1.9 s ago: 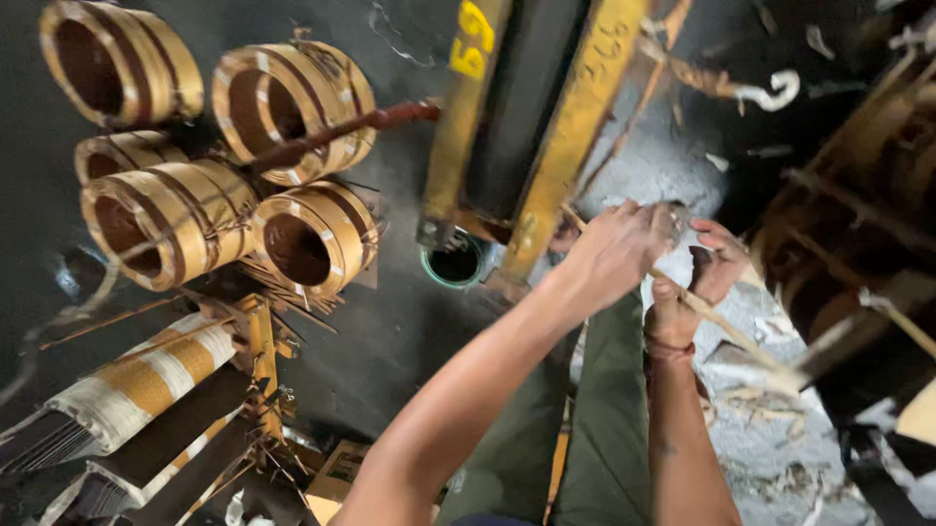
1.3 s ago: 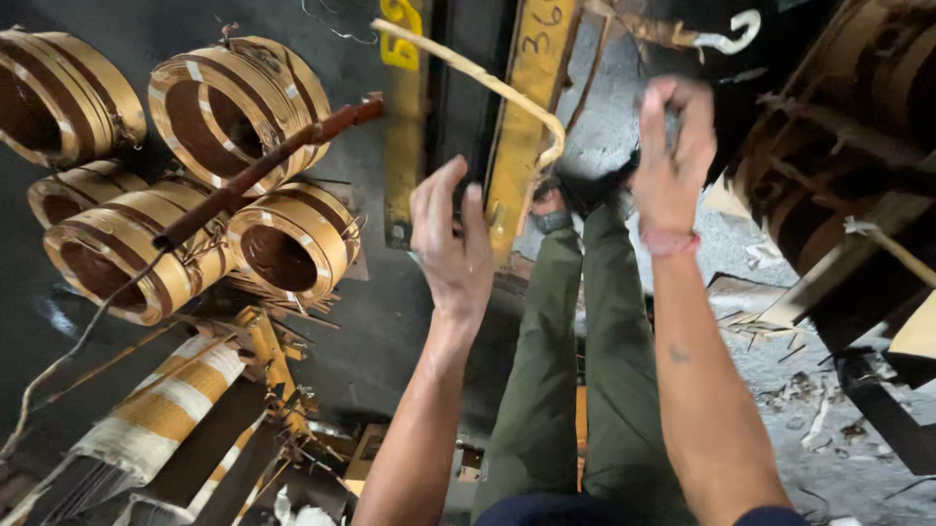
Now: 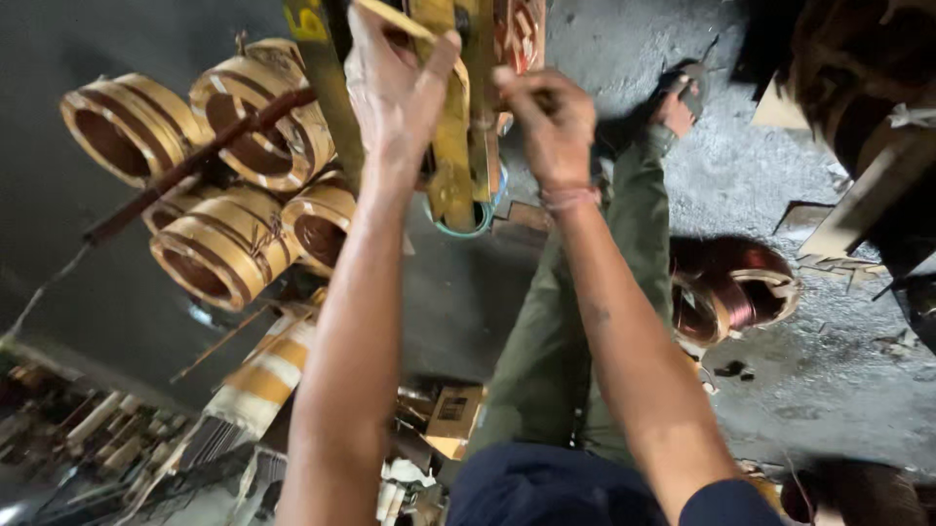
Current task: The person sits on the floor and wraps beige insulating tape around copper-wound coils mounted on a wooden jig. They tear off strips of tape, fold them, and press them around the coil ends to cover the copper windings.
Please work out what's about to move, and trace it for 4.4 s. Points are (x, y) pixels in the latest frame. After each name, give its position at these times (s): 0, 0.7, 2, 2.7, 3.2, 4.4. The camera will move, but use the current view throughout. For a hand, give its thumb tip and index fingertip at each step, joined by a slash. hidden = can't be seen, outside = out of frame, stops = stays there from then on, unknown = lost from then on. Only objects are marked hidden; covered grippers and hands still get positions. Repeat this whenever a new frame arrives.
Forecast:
beige paper-wrapped lead wire: (402, 22) outside outside stops
red-sleeved lead wire: (205, 158) (205, 158) (205, 158) (205, 158) (205, 158) (210, 123)
left hand: (450, 46)/(394, 22) (452, 33)/outside outside outside outside (138, 187)/(121, 178)
right hand: (504, 95)/(506, 111) (558, 79)/(554, 69) outside outside unknown

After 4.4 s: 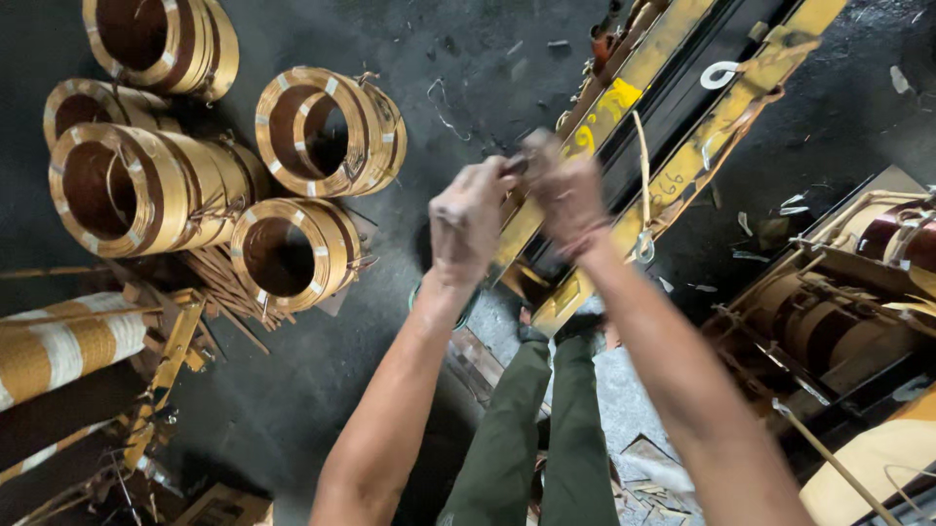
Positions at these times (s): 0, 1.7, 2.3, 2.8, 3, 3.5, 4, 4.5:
red-sleeved lead wire: hidden hidden (644, 17) (610, 31) (610, 31) (610, 31) hidden hidden
left hand: (500, 176)/(500, 164) outside outside (676, 405)/(687, 367) outside/(603, 515) outside outside outside
right hand: (540, 136)/(534, 143) outside outside (752, 471)/(795, 393) outside outside outside outside

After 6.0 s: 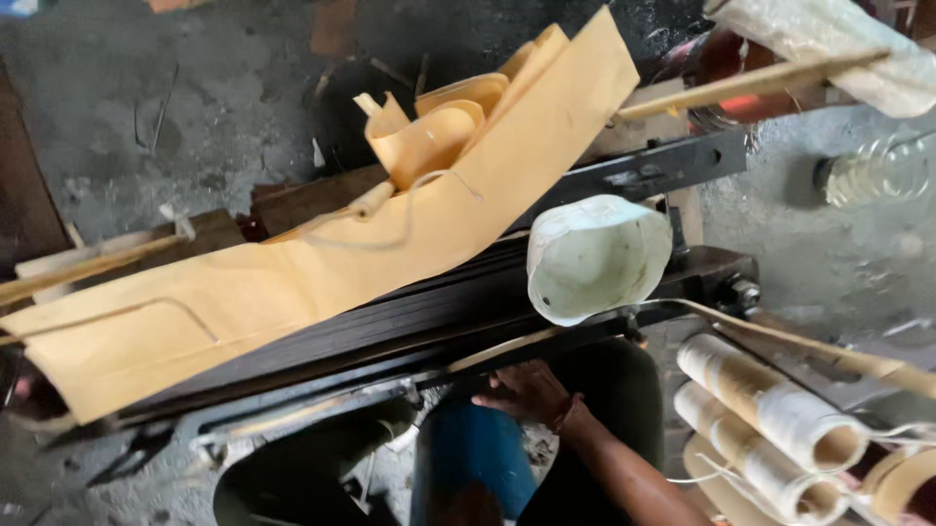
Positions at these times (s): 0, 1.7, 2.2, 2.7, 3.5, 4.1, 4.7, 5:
blue can with pale lid: (471, 460) hidden hidden hidden hidden (480, 437) stops
left hand: (483, 488)/(473, 484) (176, 476)/(184, 461) (224, 397)/(234, 390) (239, 407)/(243, 398) (298, 465)/(258, 458) (413, 416)/(418, 405) (423, 409)/(425, 397) (437, 443)/(436, 442)

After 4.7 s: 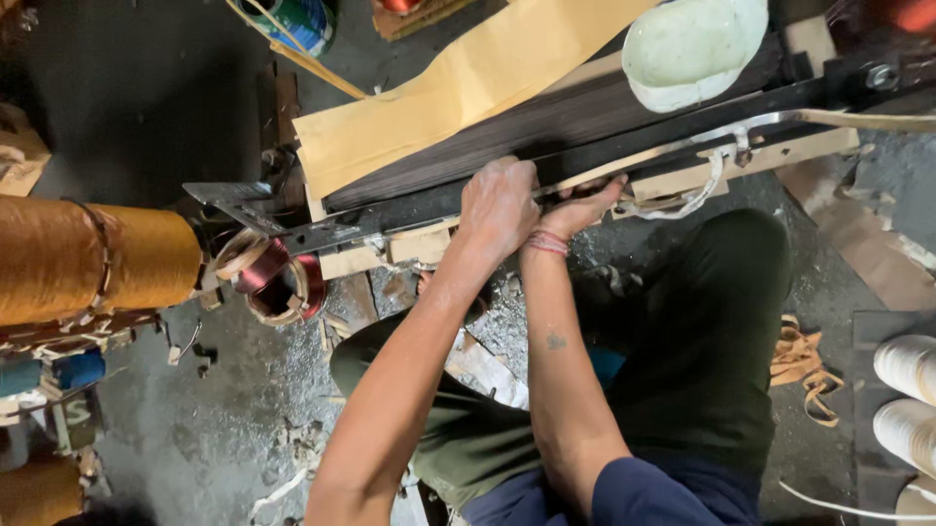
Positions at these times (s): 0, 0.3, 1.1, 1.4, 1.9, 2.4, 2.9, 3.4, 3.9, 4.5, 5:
blue can with pale lid: (603, 365) (603, 365) (603, 365) (603, 365) (603, 365) (603, 365) (581, 325) (587, 347) (608, 368) (608, 368) hidden
long beige insulating paper strip: (468, 80) (468, 80) (468, 80) (468, 80) (468, 80) (468, 80) (468, 80) (468, 80) (468, 80) (463, 88) (447, 77)
left hand: (522, 194)/(525, 188) (529, 206)/(528, 199) (740, 144)/(734, 142) (738, 199)/(731, 175) (574, 351)/(579, 305) (493, 344)/(488, 340) (562, 316)/(566, 319) (694, 291)/(697, 286) (679, 299)/(692, 283) (483, 302)/(480, 296) (468, 301)/(470, 293)
right hand: (620, 181)/(596, 174) (604, 179)/(580, 156) (837, 128)/(830, 108) (855, 128)/(837, 107) (594, 300)/(558, 287) (586, 333)/(594, 307) (578, 309)/(576, 280) (600, 303)/(591, 288) (620, 273)/(621, 257) (441, 127)/(426, 78) (473, 140)/(428, 130)

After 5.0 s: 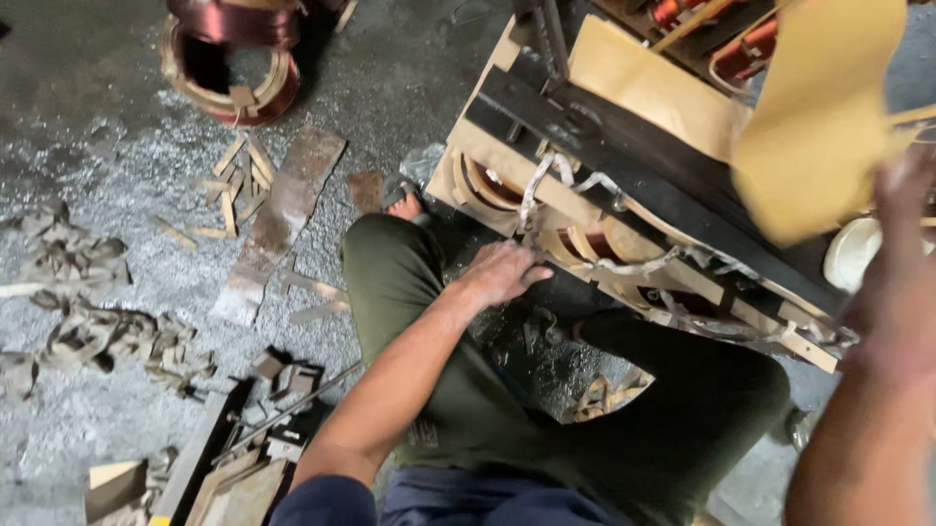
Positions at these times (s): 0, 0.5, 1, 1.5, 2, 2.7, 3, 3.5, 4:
long beige insulating paper strip: (819, 117) (608, 330) (683, 372) (756, 467) (706, 352) (727, 398) (739, 413) (817, 457) (835, 453)
left hand: (552, 275)/(540, 266) (512, 331)/(515, 300) (665, 466)/(669, 415) (570, 350)/(580, 328) (694, 413)/(695, 386) (705, 426)/(697, 404) (706, 441)/(694, 410) (670, 469)/(671, 451) (690, 479)/(693, 449)
right hand: (868, 200)/(873, 160) (534, 422)/(556, 392) (756, 414)/(734, 354) (879, 445)/(877, 410) (754, 389)/(754, 360) (734, 400)/(774, 362) (783, 397)/(774, 375) outside/(915, 430) (929, 459)/(902, 413)

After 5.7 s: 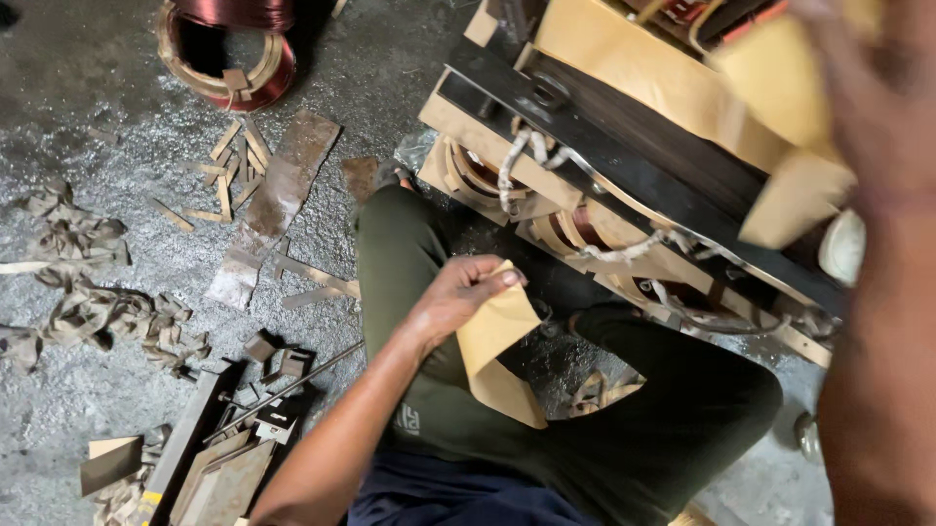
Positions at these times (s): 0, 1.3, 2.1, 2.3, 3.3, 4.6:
torn piece of beige insulating paper: (494, 339) (653, 386) (663, 358) (676, 394) (658, 395) (705, 379)
left hand: (513, 276)/(520, 285) (667, 407)/(672, 364) (709, 327)/(723, 290) (734, 374)/(745, 329) (690, 368)/(689, 361) (688, 386)/(681, 388)

